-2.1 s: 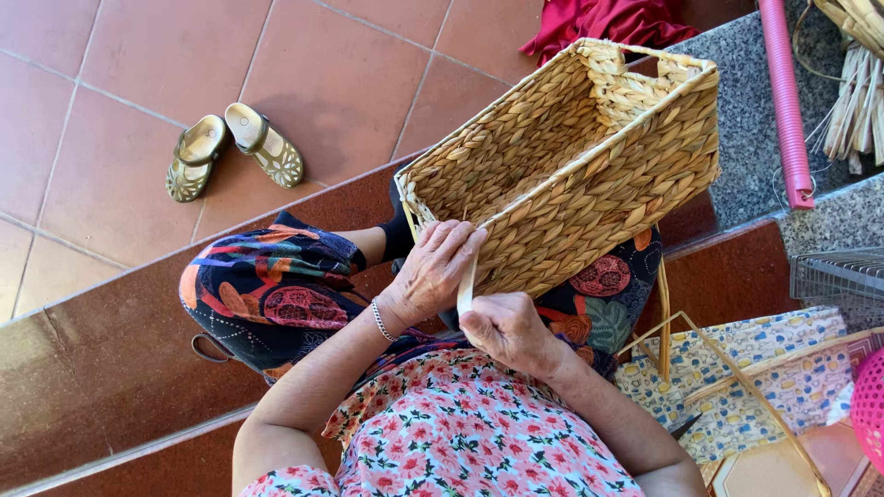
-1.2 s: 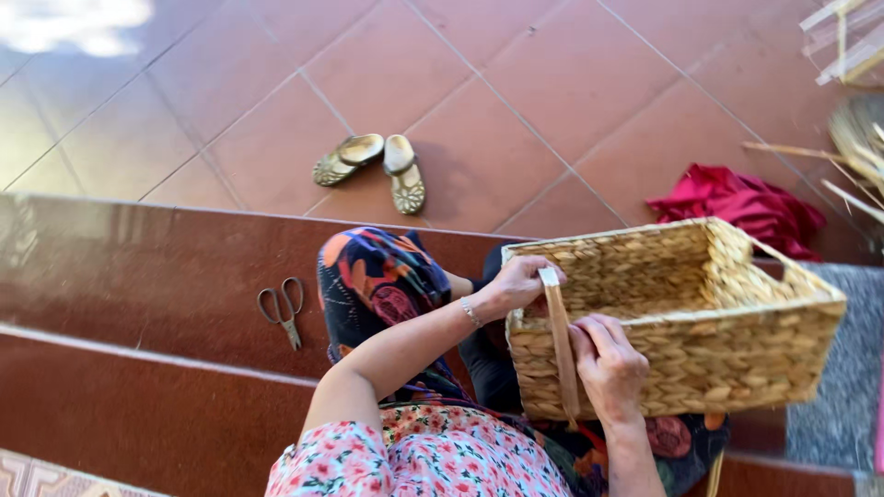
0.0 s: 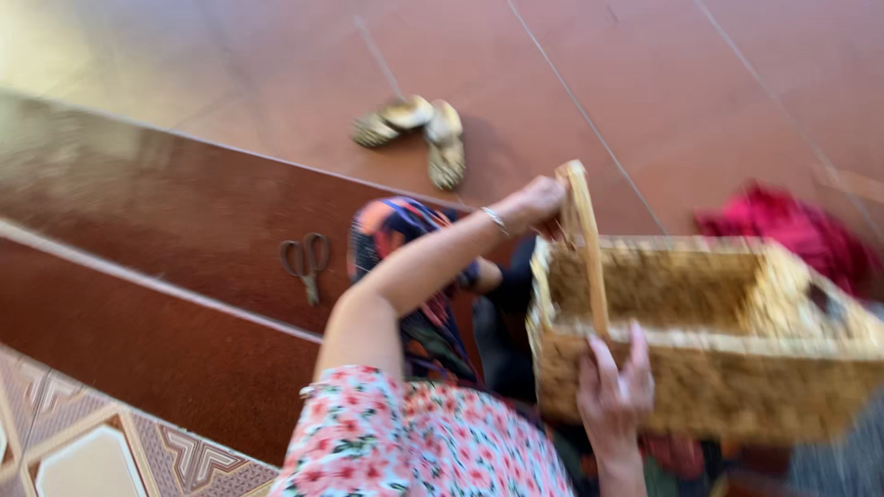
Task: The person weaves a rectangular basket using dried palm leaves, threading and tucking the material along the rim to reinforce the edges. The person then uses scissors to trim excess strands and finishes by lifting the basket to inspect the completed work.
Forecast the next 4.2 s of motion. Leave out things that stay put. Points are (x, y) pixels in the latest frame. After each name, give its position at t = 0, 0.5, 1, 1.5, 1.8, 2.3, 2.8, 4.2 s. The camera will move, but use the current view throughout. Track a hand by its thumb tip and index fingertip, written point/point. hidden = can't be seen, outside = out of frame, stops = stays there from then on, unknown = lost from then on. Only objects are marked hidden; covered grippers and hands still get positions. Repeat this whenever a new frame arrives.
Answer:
rectangular woven basket: (698, 338) (709, 367) (699, 366) (698, 367) (692, 365) (697, 364) (699, 363) (723, 347)
flat dried palm leaf strip: (588, 235) (572, 297) (589, 310) (581, 308) (570, 413) (569, 467) (556, 398) (603, 395)
left hand: (571, 172)/(569, 217) (572, 346)/(585, 328) (565, 357)/(578, 347) (568, 351)/(573, 350) (576, 340)/(579, 343) (577, 360)/(578, 354) (578, 371)/(572, 366) (605, 373)/(606, 361)
right hand: (588, 354)/(595, 339) (575, 389)/(581, 366) (571, 391)/(577, 369) (571, 369)/(587, 381) outside outside (541, 414)/(548, 434) (587, 416)/(588, 437)

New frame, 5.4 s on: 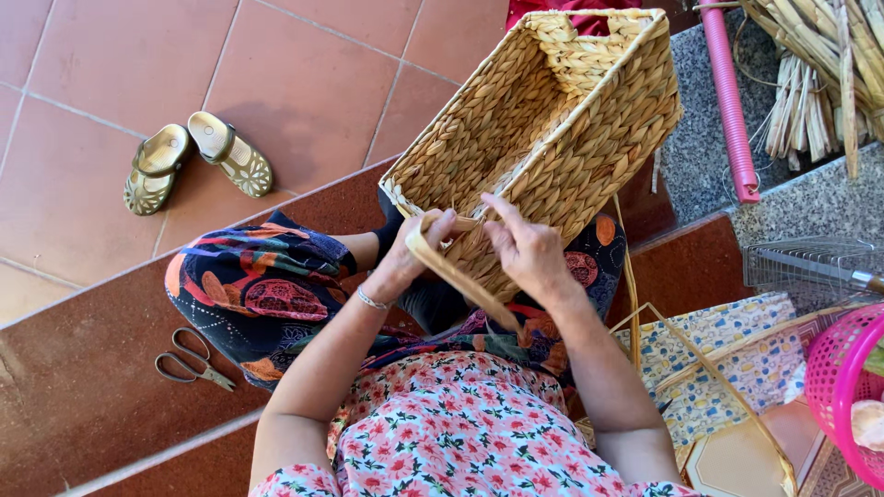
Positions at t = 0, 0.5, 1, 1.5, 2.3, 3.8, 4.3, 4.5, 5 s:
flat dried palm leaf strip: (459, 279) (382, 189) (351, 180) (421, 198) (455, 197) (475, 263) (478, 269) (480, 267) (460, 238)
left hand: (456, 216)/(460, 228) (329, 156)/(341, 154) (299, 178)/(292, 146) (432, 193)/(439, 200) (471, 240)/(472, 218) (462, 252)/(472, 222) (466, 245)/(467, 233) (461, 241)/(463, 208) (440, 209)/(447, 188)
right hand: (483, 227)/(483, 200) (474, 245)/(482, 206) (474, 265)/(476, 241) (473, 263)/(478, 240) (472, 250)/(484, 242) (479, 286)/(490, 291) (475, 303)/(489, 317) (478, 307)/(490, 317) (479, 226)/(476, 207)

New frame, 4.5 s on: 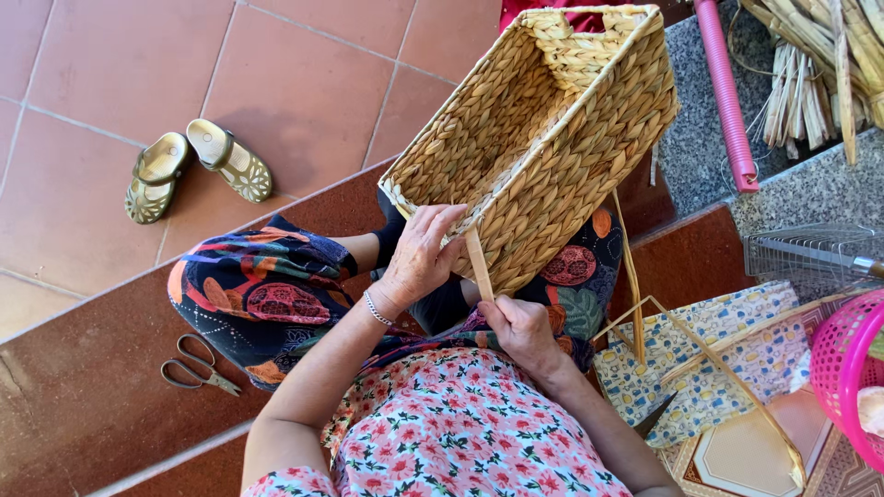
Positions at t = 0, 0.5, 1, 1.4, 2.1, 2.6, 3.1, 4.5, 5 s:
rectangular woven basket: (536, 145) (534, 141) (534, 138) (535, 137) (539, 137) (538, 137) (537, 136) (530, 166) (531, 159)
flat dried palm leaf strip: (479, 265) (459, 236) (360, 175) (366, 173) (426, 220) (446, 204) (451, 201) (449, 284) (455, 278)
left hand: (460, 240)/(461, 206) (439, 208)/(445, 186) (338, 145)/(330, 136) (342, 174)/(323, 129) (451, 230)/(448, 222) (461, 242)/(459, 229) (457, 241)/(461, 225) (446, 262)/(437, 267) (444, 252)/(439, 243)
right hand: (479, 304)/(491, 314) (478, 224)/(474, 205) (468, 261)/(467, 235) (475, 268)/(464, 248) (474, 265)/(467, 245) (464, 257)/(473, 245) (464, 252)/(473, 245) (443, 308)/(462, 320) (449, 308)/(466, 323)

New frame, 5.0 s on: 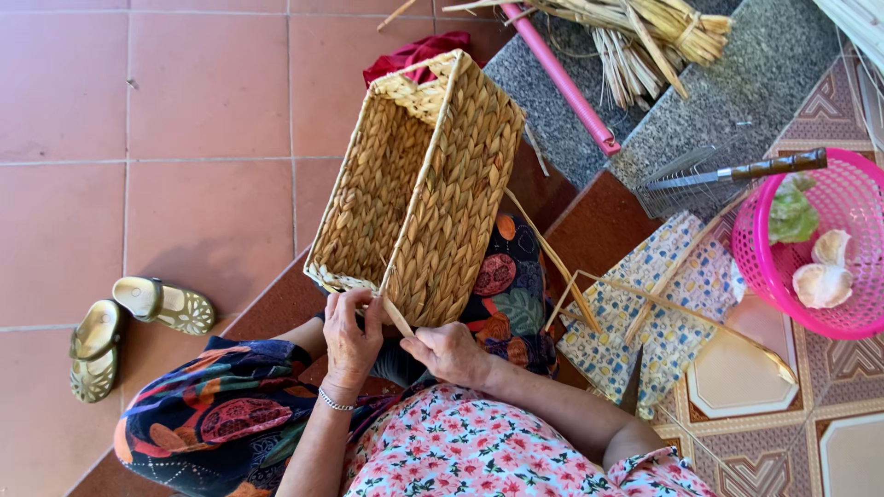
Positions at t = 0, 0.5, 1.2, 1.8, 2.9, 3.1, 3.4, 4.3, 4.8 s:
rectangular woven basket: (417, 191) (417, 183) (415, 176) (415, 171) (414, 170) (413, 169) (413, 169) (413, 176) (417, 178)
flat dried palm leaf strip: (396, 318) (395, 337) (274, 282) (313, 272) (378, 270) (373, 272) (387, 268) (453, 328) (407, 317)
left hand: (377, 298)/(369, 292) (365, 294)/(365, 293) (232, 276)/(164, 270) (284, 274)/(310, 274) (391, 287)/(391, 284) (385, 284)/(389, 282) (388, 285)/(386, 274) (406, 287)/(382, 285) (389, 293)/(380, 287)
right hand: (402, 347)/(425, 354) (362, 311)/(365, 309) (408, 319)/(386, 298) (407, 315)/(388, 297) (390, 301)/(402, 278) (394, 298)/(400, 283) (411, 304)/(413, 301) (505, 361)/(506, 343) (420, 338)/(439, 340)

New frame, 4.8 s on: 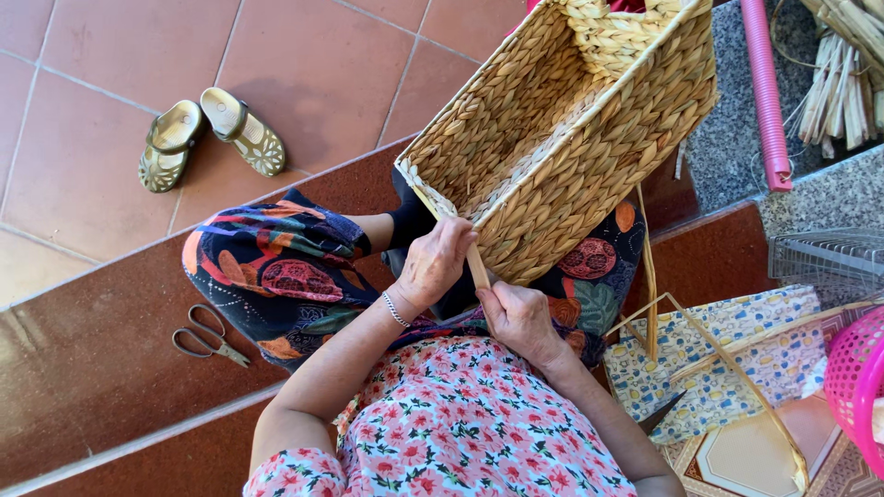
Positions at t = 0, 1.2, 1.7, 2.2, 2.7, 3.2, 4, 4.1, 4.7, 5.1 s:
rectangular woven basket: (564, 131) (547, 111) (485, 134) (470, 138) (479, 145) (485, 147) (471, 148) stops
flat dried palm leaf strip: (478, 268) (515, 280) (610, 279) (586, 280) (592, 326) (518, 310) (508, 131) (523, 154) (574, 137) (596, 132)
left hand: (472, 237)/(466, 227) (499, 194)/(473, 209) (585, 218)/(567, 214) (593, 196)/(584, 189) (556, 228)/(553, 221) (557, 242)/(567, 212) (488, 134)/(497, 77) (486, 117)/(487, 94) (567, 183)/(574, 174) (582, 188)/(576, 181)
right hand: (480, 293)/(496, 303) (535, 265)/(591, 193) (583, 255)/(589, 216) (614, 228)/(610, 214) (576, 294)/(583, 317) (574, 282)/(560, 286) (549, 226)/(571, 204) (552, 218)/(576, 196) (562, 208)/(585, 190) (563, 201)/(596, 191)

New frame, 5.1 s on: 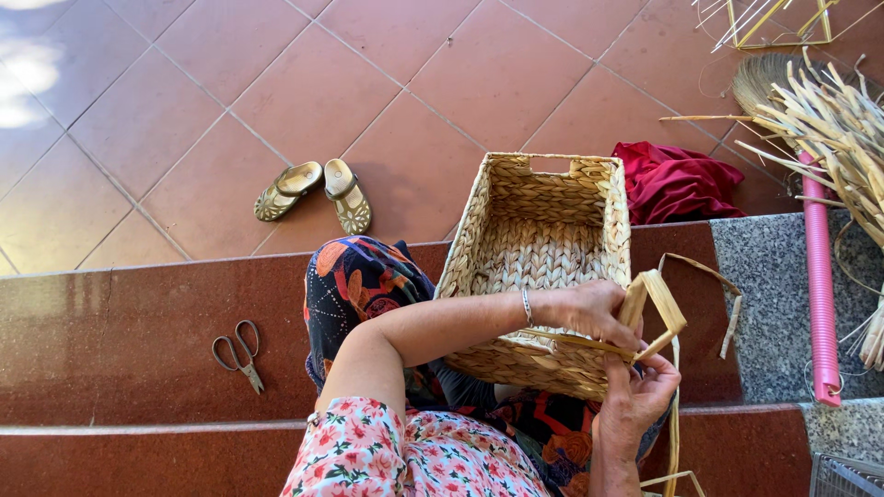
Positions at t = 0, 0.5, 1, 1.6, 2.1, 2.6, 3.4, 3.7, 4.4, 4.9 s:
flat dried palm leaf strip: (658, 301) (641, 296) (652, 293) (619, 299) (619, 315) (612, 312) (619, 327) (612, 324) (616, 362) (604, 418)
left hand: (634, 347)/(629, 338) (633, 342)/(638, 336) (636, 331)/(641, 326) (614, 335)/(623, 321) (593, 353)/(604, 334) (597, 353)/(605, 340) (598, 357)/(591, 356) (598, 350)/(602, 344) (601, 351)/(610, 323) (607, 342)/(629, 337)
right hand: (612, 353)/(647, 355) (614, 350)/(636, 356) (614, 341)/(636, 345) (605, 359)/(626, 364) (585, 369)/(605, 377) (588, 367)/(607, 375) (590, 369)/(605, 375) (597, 376)/(603, 381) (605, 426)/(610, 430) (568, 485)/(579, 483)

